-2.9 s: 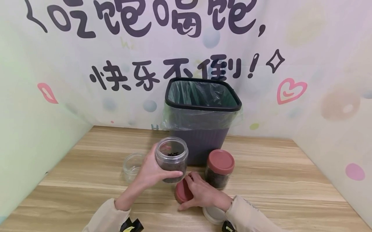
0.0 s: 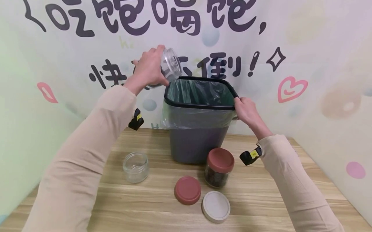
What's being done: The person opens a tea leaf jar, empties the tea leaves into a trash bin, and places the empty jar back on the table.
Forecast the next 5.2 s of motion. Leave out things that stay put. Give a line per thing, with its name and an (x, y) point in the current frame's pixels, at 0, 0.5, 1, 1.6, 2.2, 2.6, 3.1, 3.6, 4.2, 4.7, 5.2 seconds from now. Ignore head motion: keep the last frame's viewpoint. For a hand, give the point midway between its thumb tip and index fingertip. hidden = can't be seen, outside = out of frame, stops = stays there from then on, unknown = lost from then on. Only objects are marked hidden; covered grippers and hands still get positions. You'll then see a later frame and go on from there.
large open glass jar: (163, 67) (172, 69) (174, 70) (175, 70) (176, 70) (177, 70) (178, 70) (179, 70) (179, 70) (179, 66) (178, 63)
left hand: (167, 66) (175, 69) (178, 72) (181, 71) (184, 71) (184, 71) (185, 71) (187, 70) (187, 71) (188, 67) (188, 63)

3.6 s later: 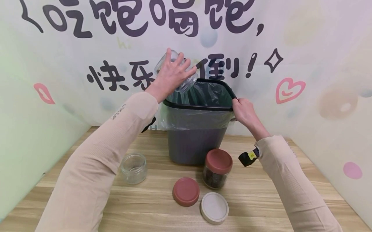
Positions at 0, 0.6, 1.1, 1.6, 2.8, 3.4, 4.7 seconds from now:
large open glass jar: (177, 71) (177, 71) (177, 68) (176, 64) (180, 65) stops

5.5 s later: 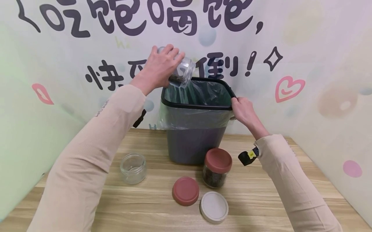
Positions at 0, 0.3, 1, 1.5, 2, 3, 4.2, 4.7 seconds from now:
large open glass jar: (176, 68) (175, 67) (178, 66) (183, 64) (184, 62) (183, 70) (185, 74) (184, 77)
left hand: (176, 70) (176, 70) (178, 59) (186, 57) (189, 57) (189, 68) (189, 70) (191, 76)

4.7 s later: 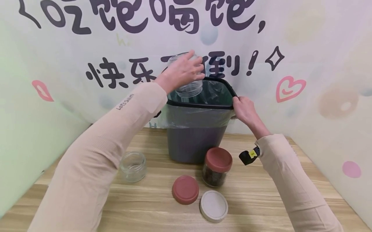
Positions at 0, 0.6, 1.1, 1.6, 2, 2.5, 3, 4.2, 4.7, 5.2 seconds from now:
large open glass jar: (186, 75) (186, 74) (182, 69) (181, 69) (183, 74) (185, 73) (188, 69) (183, 71) (176, 64) (160, 68)
left hand: (193, 75) (191, 74) (182, 70) (179, 68) (189, 69) (191, 71) (194, 67) (184, 70) (175, 65) (163, 68)

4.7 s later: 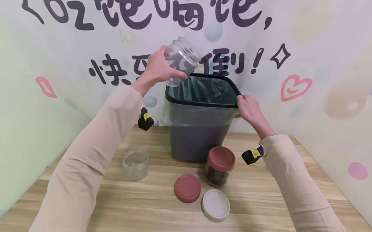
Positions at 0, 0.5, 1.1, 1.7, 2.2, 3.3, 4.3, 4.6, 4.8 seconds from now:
large open glass jar: (180, 61) (163, 65) (136, 90) (118, 129) (114, 145) (114, 149) stops
left hand: (178, 63) (166, 65) (140, 89) (120, 126) (116, 145) (114, 149) (126, 145) (167, 152) (177, 155)
right hand: (238, 100) (238, 99) (238, 100) (238, 100) (238, 98) (237, 141) (231, 152) (229, 155) (227, 156)

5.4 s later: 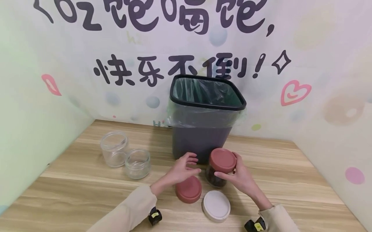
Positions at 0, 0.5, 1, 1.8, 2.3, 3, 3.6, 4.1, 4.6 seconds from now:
tea leaf jar with red lid: (221, 167) (221, 167) (220, 167) (217, 169) (209, 169) (201, 168) stops
left hand: (198, 163) (211, 163) (215, 165) (213, 168) (209, 169) (203, 168) (203, 170) stops
right hand: (223, 162) (222, 161) (221, 162) (217, 162) (211, 163) (201, 157) (198, 159) stops

